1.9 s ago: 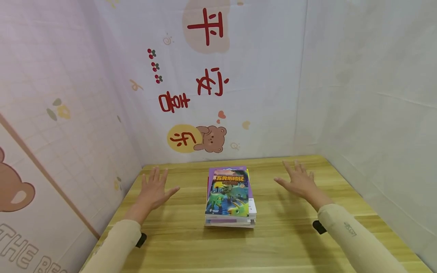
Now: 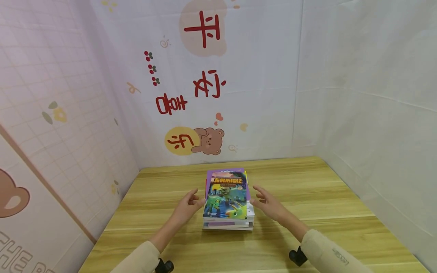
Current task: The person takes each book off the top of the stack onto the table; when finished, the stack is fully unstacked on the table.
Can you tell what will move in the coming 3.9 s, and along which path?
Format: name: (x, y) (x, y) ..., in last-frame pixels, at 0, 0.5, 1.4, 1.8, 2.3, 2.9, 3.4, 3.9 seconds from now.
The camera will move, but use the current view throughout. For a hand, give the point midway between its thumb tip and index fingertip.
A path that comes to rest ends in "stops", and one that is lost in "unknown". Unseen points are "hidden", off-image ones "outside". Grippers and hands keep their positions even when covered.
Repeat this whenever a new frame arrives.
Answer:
left hand: (200, 197) (204, 203) (208, 208) (208, 208) (206, 208) (204, 209) (203, 209) (197, 206)
right hand: (253, 194) (250, 200) (248, 203) stops

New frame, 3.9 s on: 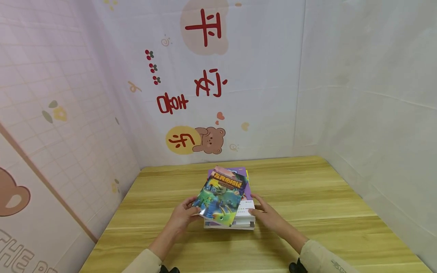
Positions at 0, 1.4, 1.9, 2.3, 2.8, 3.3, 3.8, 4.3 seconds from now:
green and blue comic book: (221, 196) (166, 174) (159, 177) (155, 181) (154, 184) stops
left hand: (198, 205) (149, 186) (140, 187) (135, 189) (131, 186) (142, 182) (160, 180) (184, 187)

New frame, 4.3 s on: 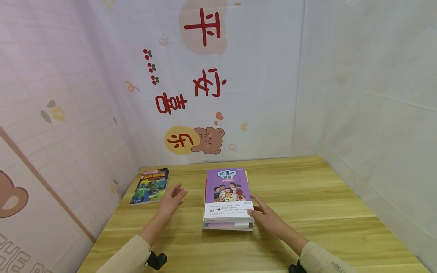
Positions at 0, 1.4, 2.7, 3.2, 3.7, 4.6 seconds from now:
purple book with white band: (228, 193) (228, 193) (226, 193) (224, 195) (223, 194) (206, 186)
left hand: (183, 188) (209, 208) (203, 209) (202, 210) (200, 208) (183, 198)

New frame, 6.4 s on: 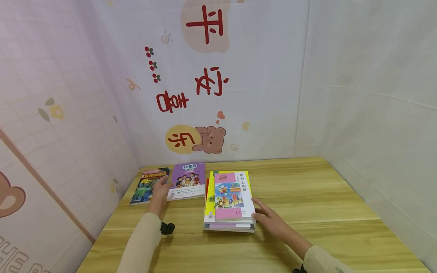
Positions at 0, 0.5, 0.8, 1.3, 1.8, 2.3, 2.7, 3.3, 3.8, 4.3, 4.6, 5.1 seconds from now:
pink and white book: (232, 195) (232, 195) (232, 195) (232, 195) (232, 195) (233, 195) (229, 196) (229, 196) (228, 196) (224, 198) stops
left hand: (168, 181) (164, 177) (173, 179) (191, 190) (207, 204) (213, 207) (213, 208) (212, 209) (211, 208) (204, 209) stops

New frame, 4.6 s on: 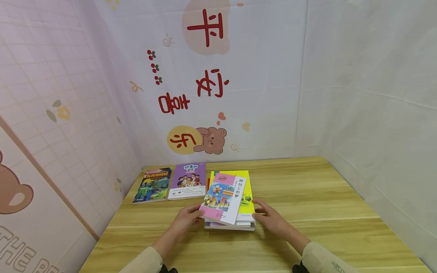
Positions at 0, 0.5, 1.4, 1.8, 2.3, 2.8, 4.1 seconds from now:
pink and white book: (223, 198) (222, 198) (208, 199) (199, 198) (183, 197) (165, 206) (134, 228)
left hand: (203, 210) (203, 210) (186, 209) (177, 209) (161, 210) (140, 221) (112, 237)

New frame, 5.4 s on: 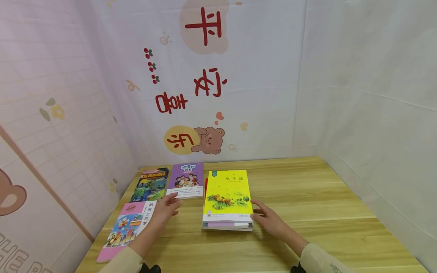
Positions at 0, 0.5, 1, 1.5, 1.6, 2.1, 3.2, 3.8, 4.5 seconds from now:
yellow book: (227, 195) (227, 195) (227, 195) (227, 194) (228, 194) (227, 193) (214, 202) (209, 201) (193, 201)
left hand: (178, 199) (199, 203) (206, 208) (209, 210) (209, 210) (205, 208) (189, 212) (185, 212) (168, 212)

